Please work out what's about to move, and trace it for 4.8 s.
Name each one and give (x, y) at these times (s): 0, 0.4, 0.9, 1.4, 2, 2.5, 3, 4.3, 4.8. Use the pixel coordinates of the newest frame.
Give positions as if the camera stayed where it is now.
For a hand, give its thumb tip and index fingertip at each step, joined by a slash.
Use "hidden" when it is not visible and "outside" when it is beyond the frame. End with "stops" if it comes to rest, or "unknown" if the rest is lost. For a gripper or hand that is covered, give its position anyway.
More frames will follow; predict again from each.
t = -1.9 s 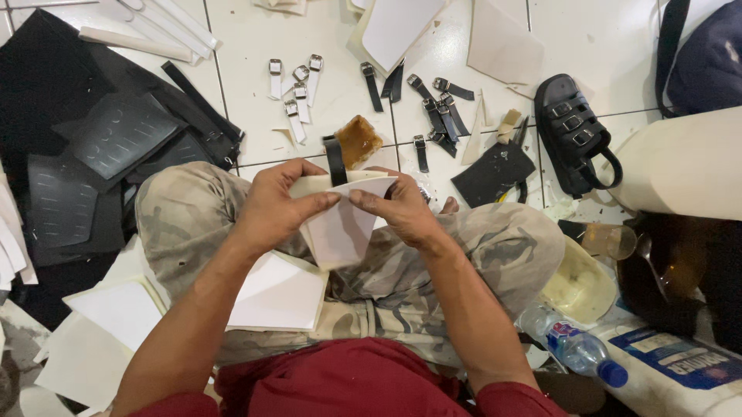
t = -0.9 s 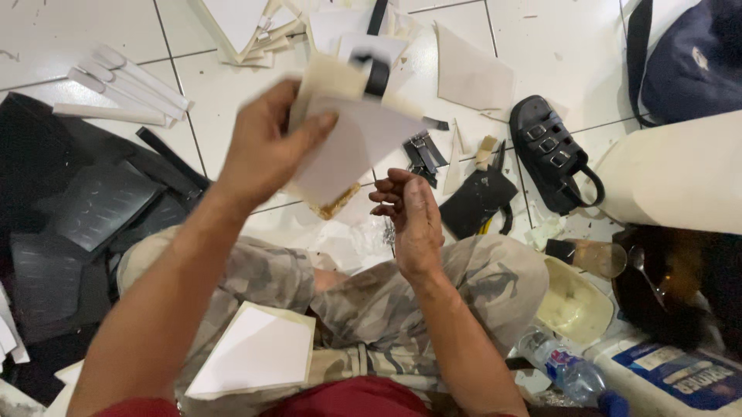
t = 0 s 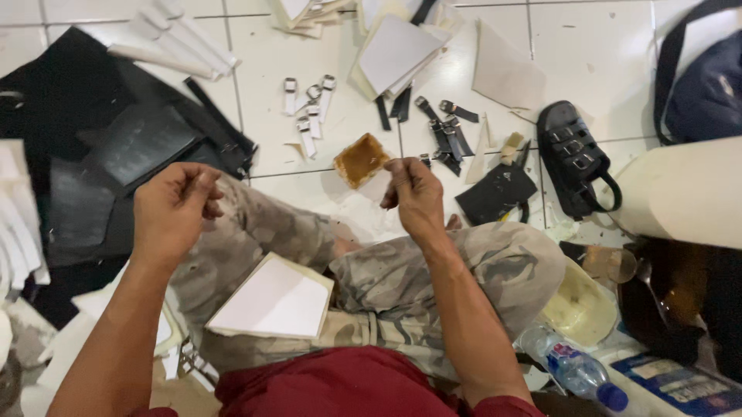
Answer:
white panel with cream backing: (276, 300) (276, 300) (274, 300) (310, 291) (314, 286) (326, 235) (334, 236) (341, 215) (332, 232)
left hand: (208, 173)/(217, 179) (45, 249)/(55, 252) (113, 291)/(114, 287) (275, 279)/(283, 277) (304, 267)/(301, 269) (305, 233)/(306, 236) (319, 234)/(321, 231) (324, 216)/(329, 222) (321, 218)/(324, 225)
right hand: (396, 165)/(387, 169) (359, 202)/(358, 200) (278, 299)/(283, 260) (300, 288)/(307, 274) (317, 279)/(321, 238) (318, 253)/(328, 244) (332, 238)/(337, 247) (341, 232)/(342, 242) (336, 232)/(339, 245)

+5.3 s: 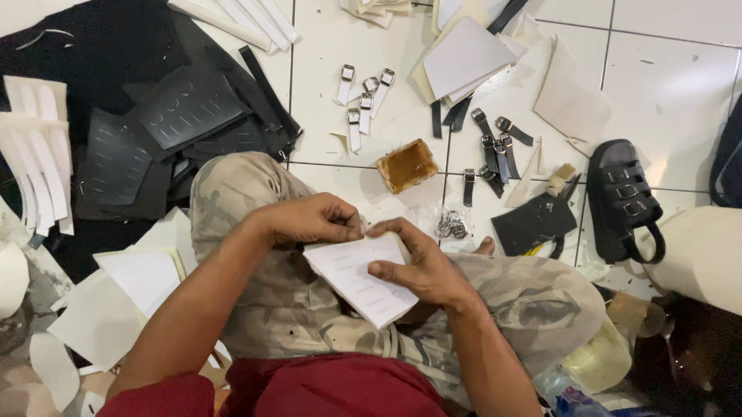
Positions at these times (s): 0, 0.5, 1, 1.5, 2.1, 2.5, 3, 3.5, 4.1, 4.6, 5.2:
white panel with cream backing: (363, 276) (362, 267) (370, 253) (370, 259) (368, 259) (367, 256) (366, 262) (379, 297) (367, 289) (365, 284) (363, 282)
long black leather strap: (270, 89) (264, 80) (257, 91) (263, 98) (287, 105) (291, 102) (312, 151) (359, 245) (315, 186) (337, 207) (340, 209)
left hand: (361, 237)/(351, 242) (286, 102)/(253, 82) (260, 109)/(249, 100) (261, 94)/(253, 99) (299, 113)/(286, 104) (299, 103)/(303, 113) (305, 176)/(312, 157) (355, 264)/(355, 257) (312, 215)/(324, 199) (343, 215)/(341, 191) (342, 215)/(347, 197)
right hand: (369, 273)/(371, 236) (370, 249)/(375, 233) (379, 236)/(383, 202) (378, 246)/(380, 223) (375, 242)/(380, 220) (375, 241)/(377, 221) (377, 244)/(380, 222) (369, 270)/(363, 236) (374, 267)/(375, 258) (372, 263)/(374, 256) (369, 259)/(374, 253)

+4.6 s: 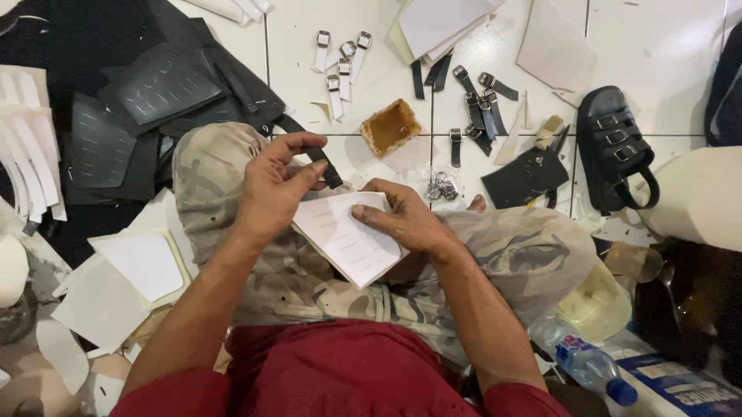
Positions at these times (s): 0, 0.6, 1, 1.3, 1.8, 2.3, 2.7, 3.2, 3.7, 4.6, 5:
left hand: (321, 165)/(318, 141) (321, 166)/(324, 148) (314, 164)/(319, 146) (317, 169)/(325, 150) (318, 171)/(326, 152) (317, 170)/(325, 151) (317, 168)/(325, 150) (317, 171)/(325, 153) (316, 168)/(324, 151) (317, 170)/(326, 151) (337, 201)/(333, 158)

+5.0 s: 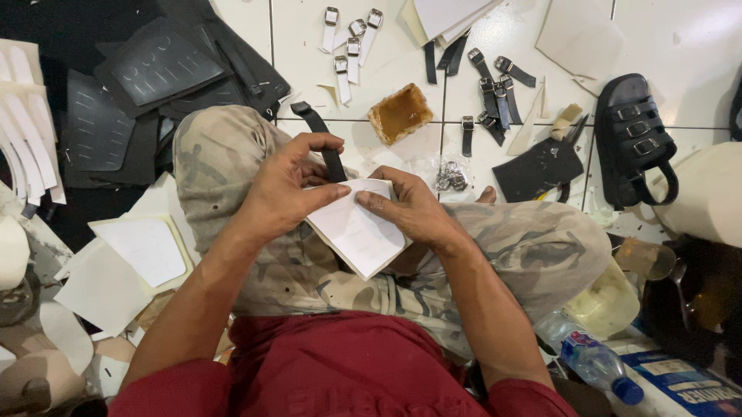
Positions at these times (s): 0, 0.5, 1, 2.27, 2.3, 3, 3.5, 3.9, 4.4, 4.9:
white panel with cream backing: (359, 225) (364, 229) (375, 226) (376, 224) (375, 225) (377, 201) (371, 204) (371, 204) (368, 208) (372, 217)
long black leather strap: (325, 139) (323, 149) (332, 150) (324, 144) (327, 148) (360, 138) (353, 134) (350, 134) (344, 148) (334, 149)
left hand: (344, 192)/(341, 147) (334, 188)/(324, 137) (354, 193)/(341, 149) (349, 198)/(340, 150) (349, 199)/(341, 151) (352, 185)/(350, 153) (340, 202)/(344, 143) (335, 205)/(343, 143) (279, 135)/(344, 142) (348, 200)/(347, 153)
right hand: (357, 196)/(362, 192) (377, 192)/(354, 166) (364, 198)/(362, 183) (398, 167)/(374, 184) (398, 171)/(378, 190) (383, 187)/(382, 152) (380, 180)/(376, 153) (377, 183)/(374, 156) (376, 187)/(369, 160) (371, 198)/(362, 172)

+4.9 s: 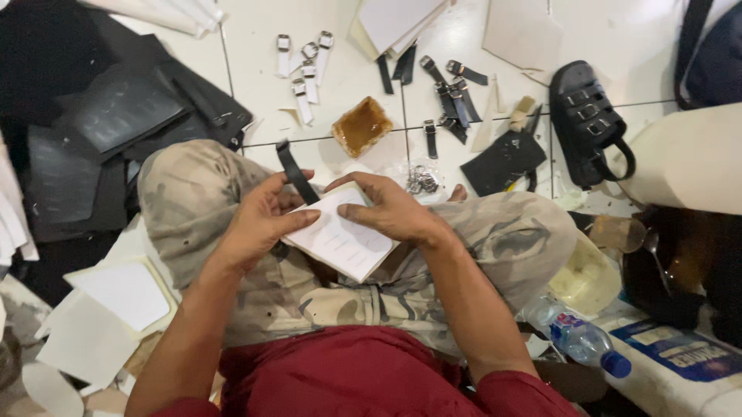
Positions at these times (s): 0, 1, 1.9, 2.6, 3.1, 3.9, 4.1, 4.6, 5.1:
white panel with attached black strap: (394, 20) (394, 20) (402, 30) (415, 132) (383, 132) (384, 134) (381, 138) (377, 136) (373, 133)
white panel with cream backing: (342, 233) (469, 90) (475, 72) (457, 117) (409, 62) (393, 69) (387, 74) (386, 71) (382, 70)
long black leather strap: (296, 173) (513, 29) (528, 32) (494, 43) (437, 43) (421, 57) (420, 55) (419, 59) (417, 63)
left hand: (316, 219)/(310, 175) (391, 54)/(388, 35) (403, 23)/outside (448, 87)/(449, 79) (402, 121)/(394, 88) (406, 115)/(390, 103) (389, 120)/(379, 108) (388, 116)/(376, 73) (379, 102)/(360, 87)
right hand: (337, 214)/(326, 191) (489, 73)/(497, 55) (506, 57)/(513, 55) (470, 66)/(462, 59) (448, 98)/(462, 85) (429, 104)/(442, 91) (430, 105)/(444, 93) (438, 110)/(441, 98) (427, 108)/(436, 102)

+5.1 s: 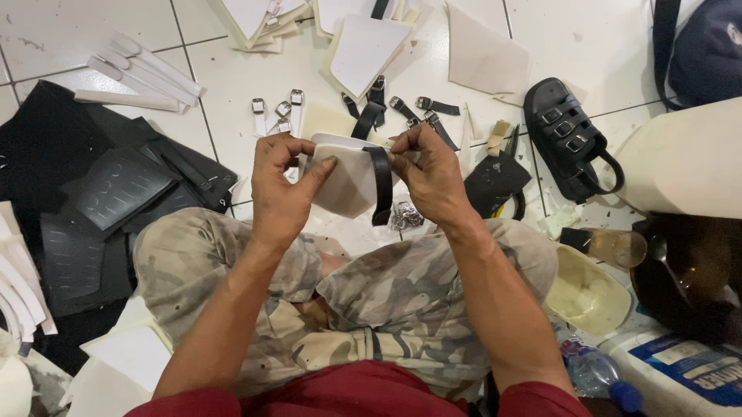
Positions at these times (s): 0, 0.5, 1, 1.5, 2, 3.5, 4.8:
white panel with attached black strap: (345, 180) (349, 179) (342, 184) (342, 185) (341, 182) (345, 179) (346, 199)
white panel with cream backing: (334, 131) (335, 136) (327, 140) (326, 140) (325, 139) (327, 140) (331, 156)
long black leather strap: (366, 119) (371, 111) (355, 118) (354, 119) (347, 116) (345, 118) (355, 131)
left hand: (332, 162)/(313, 151) (330, 171)/(318, 165) (321, 166)/(314, 162) (319, 163)/(318, 152) (309, 166)/(310, 155) (309, 169)/(308, 159) (319, 185)/(341, 176)
right hand: (385, 157)/(393, 150) (395, 155)/(400, 147) (387, 163)/(388, 150) (385, 162)/(388, 147) (389, 155)/(398, 141) (396, 150)/(411, 146) (380, 170)/(380, 159)

